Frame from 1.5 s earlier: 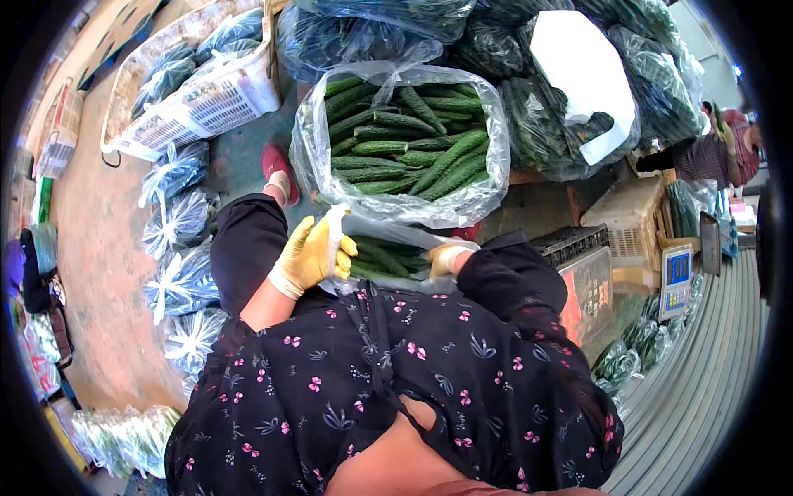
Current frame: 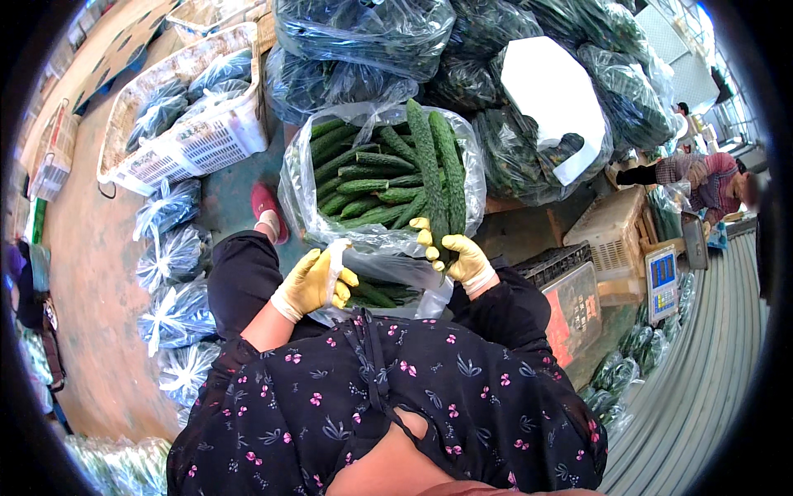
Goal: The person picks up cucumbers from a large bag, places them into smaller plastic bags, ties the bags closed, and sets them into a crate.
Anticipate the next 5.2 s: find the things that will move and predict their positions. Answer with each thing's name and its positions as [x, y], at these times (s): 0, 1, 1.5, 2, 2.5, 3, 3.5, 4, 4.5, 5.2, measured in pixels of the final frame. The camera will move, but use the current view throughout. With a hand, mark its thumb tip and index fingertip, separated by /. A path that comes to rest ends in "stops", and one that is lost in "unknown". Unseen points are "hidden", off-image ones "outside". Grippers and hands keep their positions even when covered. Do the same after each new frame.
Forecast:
small translucent plastic bag: [384, 283] [382, 288] [384, 283] [381, 285] [384, 286] [386, 288] [386, 291] [397, 293] [401, 290] [393, 290]
pair of green cucumbers: [437, 174] [380, 292] hidden hidden hidden hidden hidden hidden hidden hidden
long green cucumber: hidden [424, 196] [434, 195] [434, 198] [442, 178] [460, 175] [440, 176] [458, 182] [446, 175] [440, 181]
green cucumber: hidden hidden hidden hidden [447, 202] [451, 203] [448, 205] [447, 196] [433, 188] [435, 265]
left hand: [314, 248]/[350, 244] [311, 255]/[345, 255] [313, 252]/[349, 252] [312, 253]/[345, 251] [313, 253]/[346, 250] [305, 253]/[338, 247] [306, 258]/[339, 253] [324, 273]/[359, 271] [329, 262]/[363, 261] [328, 258]/[361, 253]
right hand: [447, 240]/[418, 223] [407, 260]/[400, 260] [411, 221]/[406, 215] [422, 233]/[405, 227] [432, 177]/[430, 161] [497, 175]/[486, 152] [510, 172]/[486, 161] [508, 182]/[494, 174] [485, 170]/[468, 163] [475, 231]/[469, 231]

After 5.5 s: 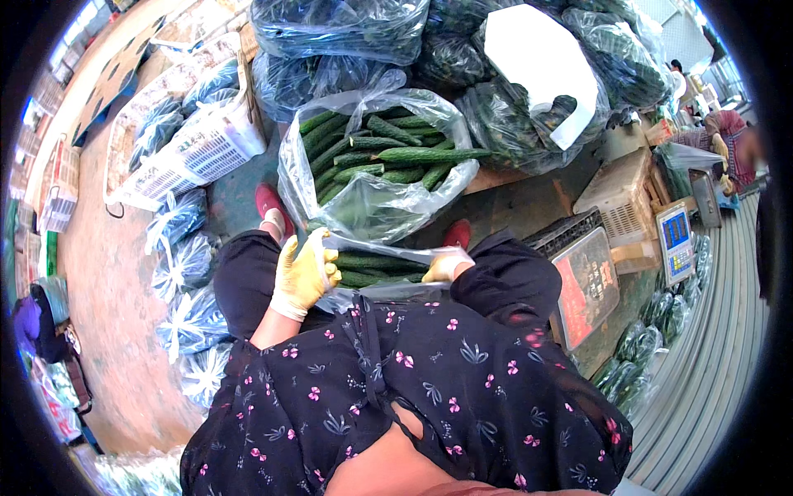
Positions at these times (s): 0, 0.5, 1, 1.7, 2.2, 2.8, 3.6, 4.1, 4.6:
small translucent plastic bag: [382, 268] [385, 258] [384, 262] [387, 271] [372, 281] [374, 273] [380, 278] [376, 274] [445, 251]
long green cucumber: [431, 155] [425, 155] [522, 145] [367, 262] hidden hidden hidden hidden hidden
green cucumber: hidden hidden hidden [391, 173] [391, 173] [381, 149] [384, 232] [368, 272] [514, 345]
left hand: [292, 237]/[326, 231] [308, 244]/[332, 240] [307, 243]/[333, 239] [312, 247]/[340, 246] [323, 251]/[350, 250] [323, 246]/[350, 244] [304, 244]/[338, 245] [287, 247]/[320, 249] [142, 280]/[376, 170]
right hand: [430, 279]/[436, 268] [426, 162]/[424, 149] [522, 155]/[536, 110] [402, 226]/[403, 233] [374, 261]/[364, 251] [391, 179]/[380, 170] [397, 246]/[385, 208] [437, 269]/[433, 255] [546, 240]/[549, 227]

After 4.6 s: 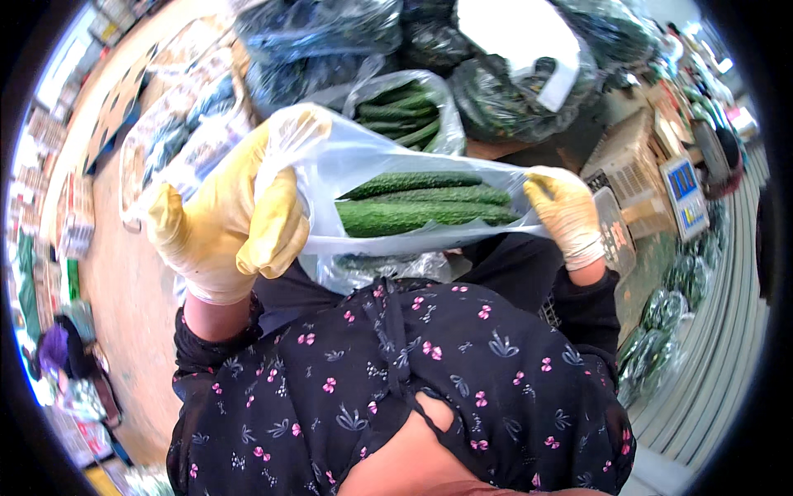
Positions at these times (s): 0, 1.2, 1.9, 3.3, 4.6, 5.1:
small translucent plastic bag: [415, 198] [617, 261] [613, 252] [613, 252] [627, 256] [613, 255]
green cucumber: [421, 217] [667, 275] hidden hidden hidden hidden
green cucumber: hidden hidden hidden [412, 161] [611, 242] [621, 256]
left hand: [140, 186]/[314, 119] [622, 191]/[621, 206] [551, 161]/[548, 158] [376, 202]/[376, 212] [627, 202]/[621, 202] [631, 204]/[626, 208]
right hand: [530, 186]/[533, 175] [625, 290]/[638, 276] [625, 275]/[635, 253] [477, 219]/[471, 196] [627, 256]/[637, 242] [636, 299]/[651, 290]

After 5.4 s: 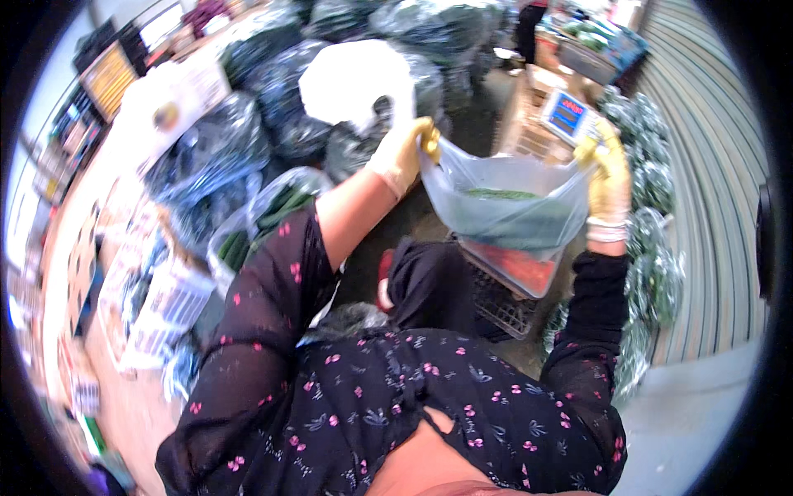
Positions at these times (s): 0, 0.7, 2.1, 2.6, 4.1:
small translucent plastic bag: [506, 201] [258, 226] [289, 264] stops
left hand: [432, 121]/[435, 134] [215, 213]/[225, 209] [277, 269]/[282, 268] [275, 258]/[277, 263] [302, 282]/[281, 248]
right hand: [599, 152]/[592, 129] [298, 164]/[284, 157] [324, 245]/[324, 240] [323, 250]/[329, 250] [312, 239]/[304, 217]

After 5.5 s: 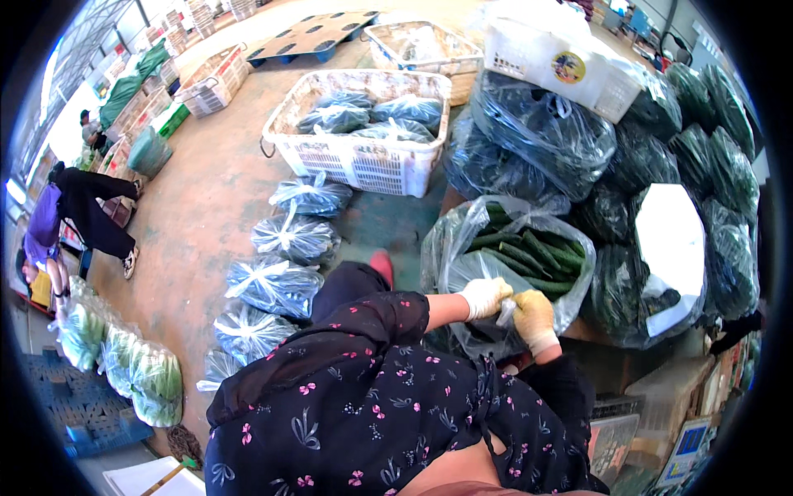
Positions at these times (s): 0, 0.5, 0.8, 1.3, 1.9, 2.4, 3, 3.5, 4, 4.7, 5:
small translucent plastic bag: [489, 295] [461, 218] [369, 98] [318, 123] [326, 124] stops
small translucent plastic bag: hidden hidden hidden hidden hidden hidden hidden hidden hidden [546, 269] [550, 327]
left hand: [508, 307]/[508, 299] [457, 192]/[464, 189] [354, 85]/[362, 80] [313, 122]/[313, 122] [325, 147]/[322, 136] [412, 307]/[400, 302] [518, 264]/[519, 273] [535, 265]/[539, 272] [523, 256]/[527, 264] [500, 228]/[501, 244] [507, 279]/[522, 303]
right hand: [516, 305]/[517, 303] [535, 238]/[536, 216] [517, 248]/[516, 233] [470, 272]/[469, 259] [480, 286]/[479, 277] [482, 369]/[484, 366] [587, 241]/[586, 250] [593, 50]/[597, 47] [586, 37]/[596, 39] [606, 256]/[587, 240] [608, 312]/[590, 291]

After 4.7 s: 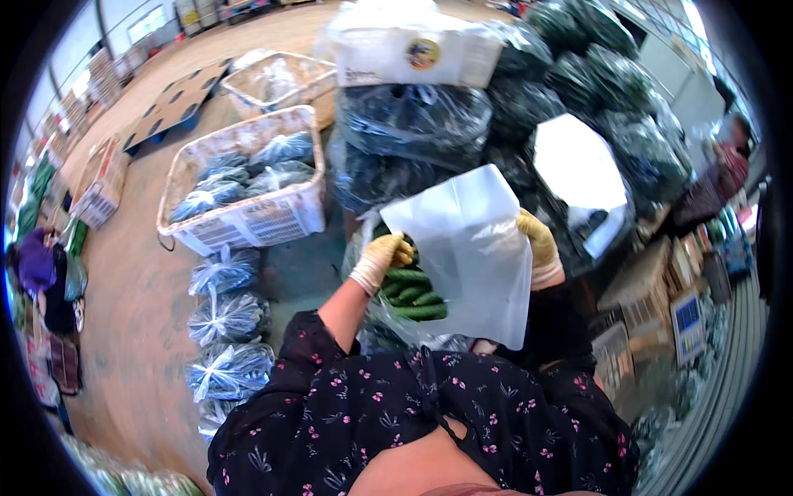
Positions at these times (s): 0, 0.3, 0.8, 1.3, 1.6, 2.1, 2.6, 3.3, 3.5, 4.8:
small translucent plastic bag: [465, 254] [492, 304] [432, 331] [435, 313] [444, 343] [414, 264] [334, 279] stops
green cucumber: hidden hidden hidden hidden hidden hidden [464, 280] [446, 284] [491, 242] [478, 312]
left hand: [406, 234]/[414, 247] [431, 281]/[456, 294] [426, 333]/[430, 335] [337, 287]/[336, 298] [440, 298]/[440, 289] [391, 275]/[396, 282] [310, 228]/[303, 212] [309, 221]/[327, 219] [311, 221]/[328, 219] [322, 229]/[336, 229]
right hand: [517, 222]/[492, 214] [541, 268]/[516, 257] [448, 353]/[449, 345] [519, 309]/[524, 310] [471, 297]/[469, 267] [471, 231]/[451, 202] [485, 348]/[484, 330] [472, 291]/[466, 279] [481, 248]/[479, 232] [468, 318]/[461, 312]

